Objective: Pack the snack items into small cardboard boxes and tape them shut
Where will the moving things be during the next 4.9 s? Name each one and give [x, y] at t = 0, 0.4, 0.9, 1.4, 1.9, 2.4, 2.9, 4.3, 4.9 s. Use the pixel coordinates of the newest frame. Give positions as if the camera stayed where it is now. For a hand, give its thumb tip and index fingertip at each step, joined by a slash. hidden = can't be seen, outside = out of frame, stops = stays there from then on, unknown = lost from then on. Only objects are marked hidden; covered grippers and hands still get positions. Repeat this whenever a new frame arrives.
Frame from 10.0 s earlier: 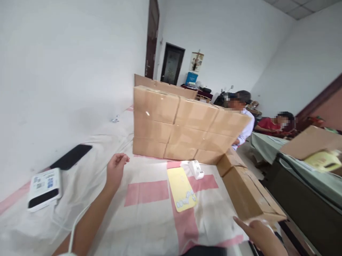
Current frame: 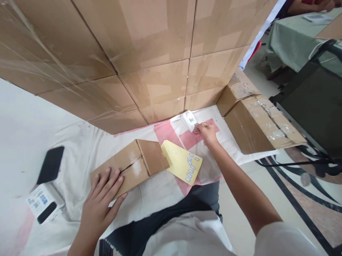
small cardboard box: [130, 167] [130, 166] [132, 165] [134, 165] [136, 165] [137, 164] [138, 166] [135, 184] [135, 184]
strip of clear tape: hidden hidden hidden hidden hidden hidden hidden [147, 215] [136, 193]
left hand: [123, 190]/[122, 177] [122, 191]/[122, 177] [125, 188]/[125, 175] [127, 187]/[130, 173] [129, 187]/[134, 172] [131, 186]/[137, 172] [132, 185]/[137, 172] [137, 219]/[142, 223] [81, 210]/[85, 213]
right hand: [194, 124]/[202, 130] [198, 126]/[201, 132] [197, 125]/[206, 134] [199, 126]/[205, 137] [198, 128]/[204, 136] [198, 127]/[202, 137] [199, 129]/[202, 138] [153, 212]/[164, 221] [170, 185]/[177, 191]

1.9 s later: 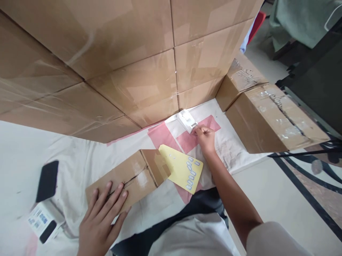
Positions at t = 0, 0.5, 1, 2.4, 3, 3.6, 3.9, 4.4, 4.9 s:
small cardboard box: [129, 180] [130, 179] [130, 182] [124, 211] [124, 211] [127, 197] [129, 191] [131, 186] [131, 182]
strip of clear tape: hidden hidden hidden [136, 253] [126, 221] [122, 188] [124, 182] [127, 181] [127, 179]
left hand: [124, 203]/[125, 191] [126, 203]/[128, 190] [126, 203]/[128, 192] outside outside [94, 213]/[84, 207] [101, 207]/[90, 197] [96, 192]/[95, 191] [101, 184]/[94, 183]
right hand: [196, 129]/[203, 138] [196, 128]/[201, 139] [197, 130]/[201, 140] [145, 245]/[159, 252] [168, 200]/[176, 204] [153, 181]/[151, 160] [155, 183]/[152, 160] [155, 184]/[152, 160] [153, 183]/[150, 160]

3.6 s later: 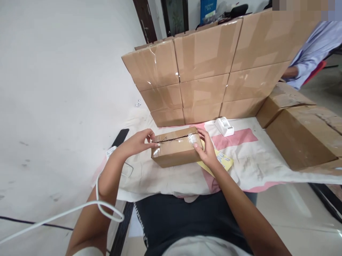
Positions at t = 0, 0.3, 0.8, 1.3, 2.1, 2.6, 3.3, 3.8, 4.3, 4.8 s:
small white label sticker: hidden hidden hidden hidden hidden [216, 156] [222, 155] [210, 149] [193, 155] [193, 155]
left hand: [159, 144]/[153, 141] [159, 147]/[155, 140] [159, 139]/[156, 140] [160, 138]/[156, 137] [158, 144]/[152, 135] [179, 170]/[177, 154] [217, 169]/[218, 171] [177, 148]/[174, 134] [171, 149]/[176, 139] [169, 150]/[174, 140]
right hand: [195, 143]/[197, 130] [195, 146]/[197, 132] [195, 147]/[197, 133] [194, 145]/[195, 132] [221, 159]/[218, 163] [217, 154]/[217, 159] [223, 156]/[221, 155] [213, 150]/[213, 155] [192, 155]/[200, 154] [192, 156]/[199, 147]

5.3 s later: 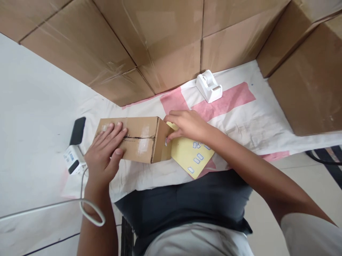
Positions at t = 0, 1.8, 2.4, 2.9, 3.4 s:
small cardboard box: [135, 140] hidden outside [340, 59] [340, 59]
left hand: [121, 146]/[127, 129] [84, 133]/[77, 112] [115, 119]/[119, 114] [113, 119]/[122, 115] [96, 72]/[101, 73]

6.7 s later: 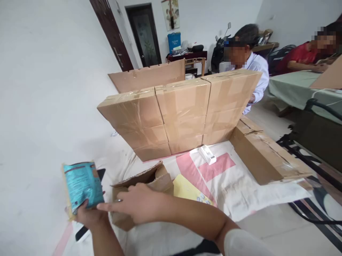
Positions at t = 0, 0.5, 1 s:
open small cardboard box: [143, 192] [151, 200] [122, 209]
teal snack bag: hidden [100, 221] [135, 208]
right hand: [125, 215]/[99, 208] [141, 233]/[135, 220] [156, 193]/[149, 186]

